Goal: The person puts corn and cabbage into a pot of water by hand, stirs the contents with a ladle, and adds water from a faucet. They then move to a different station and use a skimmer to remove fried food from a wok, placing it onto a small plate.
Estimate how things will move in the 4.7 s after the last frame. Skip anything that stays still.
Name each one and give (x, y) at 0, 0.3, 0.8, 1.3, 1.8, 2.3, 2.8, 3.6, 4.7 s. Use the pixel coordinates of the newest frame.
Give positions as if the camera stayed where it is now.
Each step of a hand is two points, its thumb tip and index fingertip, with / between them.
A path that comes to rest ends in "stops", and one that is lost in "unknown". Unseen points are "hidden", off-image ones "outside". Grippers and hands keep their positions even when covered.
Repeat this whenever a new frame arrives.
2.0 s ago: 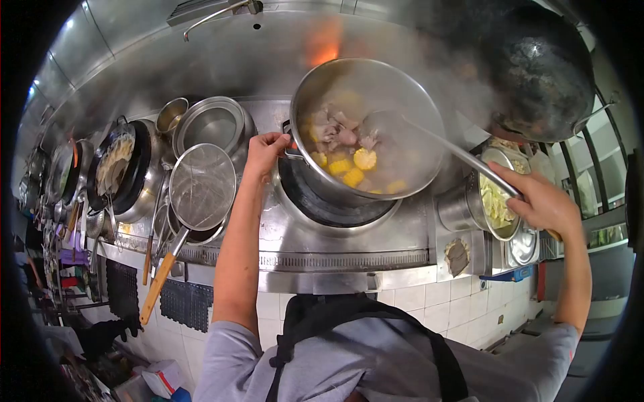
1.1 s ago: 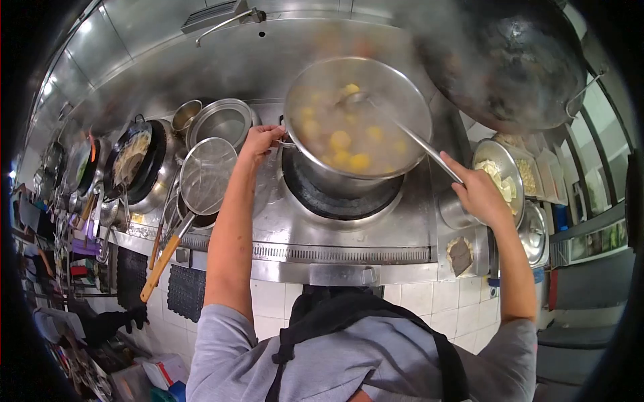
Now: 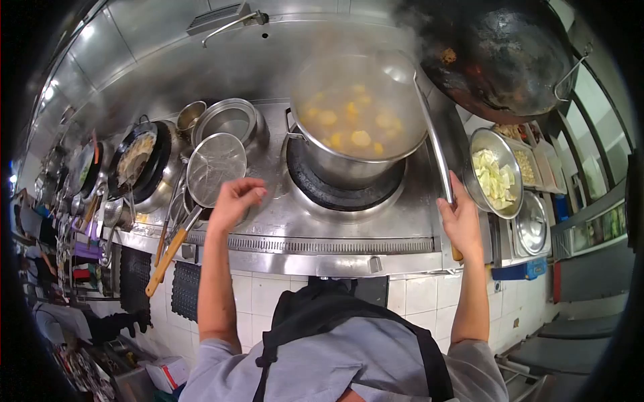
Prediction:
steel ladle with light wooden handle: (435, 146) (412, 145) (228, 123) (213, 117) (214, 122) (212, 123) (206, 125) (208, 125) (261, 88)
swiveling metal faucet spout: (227, 26) (227, 26) (225, 27) (226, 30) (224, 31) (222, 28) (206, 33) (206, 33) (211, 29)
left hand: (261, 191)/(264, 185) (200, 129)/(203, 128) (206, 51)/(201, 40) (218, 42)/(217, 43) (216, 45)/(217, 43) (214, 43)/(212, 39) (191, 41)/(190, 33) (178, 50)/(177, 41) (202, 51)/(201, 41)
right hand: (442, 201)/(450, 176) (416, 210)/(414, 184) (230, 138)/(234, 143) (216, 123)/(215, 129) (217, 128)/(218, 130) (216, 129)/(218, 131) (211, 130)/(214, 131) (214, 128)/(216, 130) (277, 118)/(273, 112)

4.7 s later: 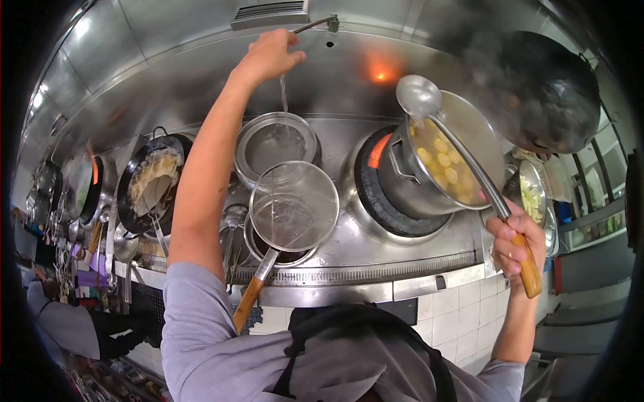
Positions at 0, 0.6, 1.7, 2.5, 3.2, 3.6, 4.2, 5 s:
steel ladle with light wooden handle: (468, 161) (409, 146) (312, 152) (309, 153) (312, 157) (330, 152) (497, 192) (499, 264)
swiveling metal faucet spout: (306, 27) (316, 26) (308, 27) (303, 28) (303, 29) (297, 27) (298, 23) (290, 21)
left hand: (300, 55)/(291, 41) (306, 55)/(297, 42) (275, 50)/(274, 42) (273, 44)/(271, 37) (280, 44)/(278, 41) (269, 41)/(267, 36) (275, 44)/(272, 30) (342, 339)/(339, 333)
right hand: (514, 214)/(487, 194) (429, 203)/(426, 176) (316, 152)/(323, 154) (315, 157)/(315, 160) (323, 166)/(333, 171) (355, 164)/(355, 166) (532, 248)/(507, 217) (484, 306)/(494, 292)

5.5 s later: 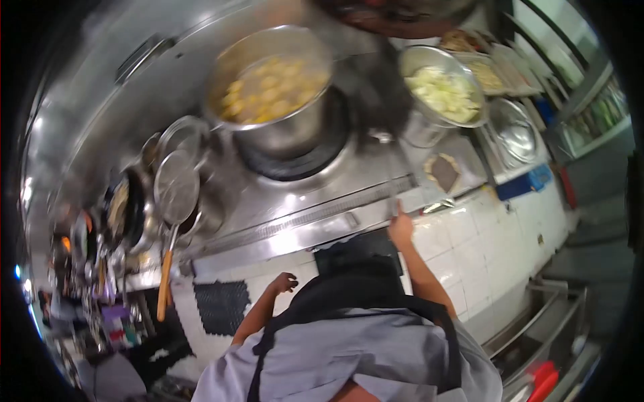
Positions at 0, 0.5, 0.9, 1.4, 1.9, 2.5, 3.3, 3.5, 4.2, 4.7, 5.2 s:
round steel pot lid: (513, 131) (513, 131) (508, 130) (535, 135) (408, 87) (272, 69) (254, 78) stops
left hand: (298, 284)/(297, 279) (327, 298)/(322, 297) (339, 283)/(331, 281) (336, 298)/(333, 298) (294, 305)/(293, 302) (316, 354)/(315, 352) (309, 369)/(309, 367) (297, 379)/(298, 377) outside (234, 383)/(238, 383) (168, 355)/(169, 353)
right hand: (392, 219)/(400, 199) (522, 132)/(523, 132) (516, 120)/(516, 123) (549, 128)/(551, 137) (415, 52)/(426, 53) (245, 47)/(260, 38) (200, 110)/(206, 91) (196, 308)/(195, 302) (186, 285)/(187, 279) (179, 291)/(177, 285) (133, 261)/(126, 243)

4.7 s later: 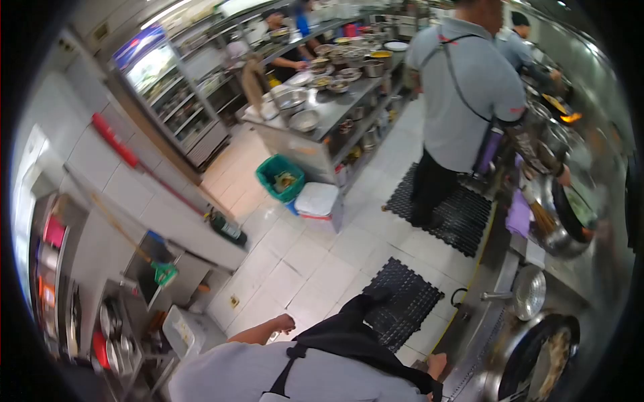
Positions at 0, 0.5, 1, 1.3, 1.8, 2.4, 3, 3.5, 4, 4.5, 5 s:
wire-handled mesh skimmer: (533, 380) (533, 380) (542, 386) (544, 382) (540, 379) (547, 368) (549, 358) (552, 355) outside (542, 375) (560, 366)
perforated steel strainer scoop: (524, 293) (524, 293) (524, 293) (524, 293) (524, 293) (524, 293) (531, 296) (537, 304) (538, 292) (527, 292) (528, 292)
left hand: (295, 327)/(293, 329) (394, 250)/(396, 251) (419, 263)/(419, 264) (398, 271)/(397, 270) (408, 270)/(407, 271) (419, 275)/(415, 274) (501, 301)/(500, 299) (504, 303)/(503, 302) (505, 292)/(504, 290) (482, 277)/(477, 282) (401, 273)/(400, 272)
right hand: (431, 356)/(438, 354) outside outside outside (504, 396)/(505, 393) (506, 394)/(508, 391) (509, 375)/(510, 372) (510, 371)/(511, 368) outside (520, 386)/(522, 382) (517, 394)/(527, 393)

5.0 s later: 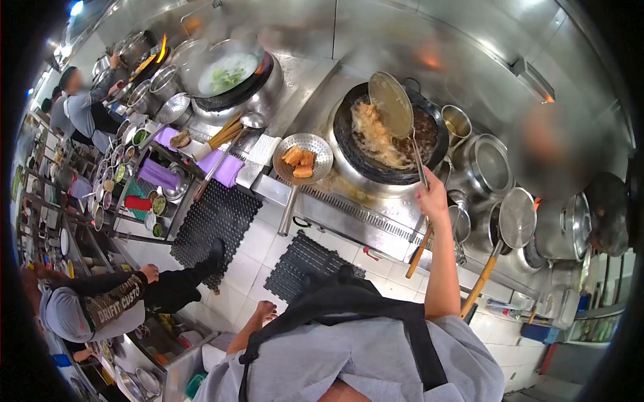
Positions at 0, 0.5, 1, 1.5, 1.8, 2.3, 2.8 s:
wire-handled mesh skimmer: (402, 123) (395, 122) (405, 148) stops
perforated steel strainer scoop: (302, 166) (302, 166) (302, 166) (300, 165) (292, 135) (284, 170) (265, 214)
ladle with dark wooden handle: (449, 251) (449, 251) (449, 251) (463, 226) (347, 170) (310, 207) (275, 296)
left hand: (277, 304)/(276, 305) (285, 281)/(286, 280) (288, 285)/(290, 289) (292, 212)/(294, 214) (292, 213)/(291, 202) (291, 215)/(292, 215) (281, 358)/(280, 359)
right hand: (422, 188)/(424, 169) (428, 192)/(426, 169) (447, 233)/(451, 235) (436, 262)/(438, 259) (349, 216)/(354, 209) (328, 221)/(320, 221) (329, 299)/(324, 288)

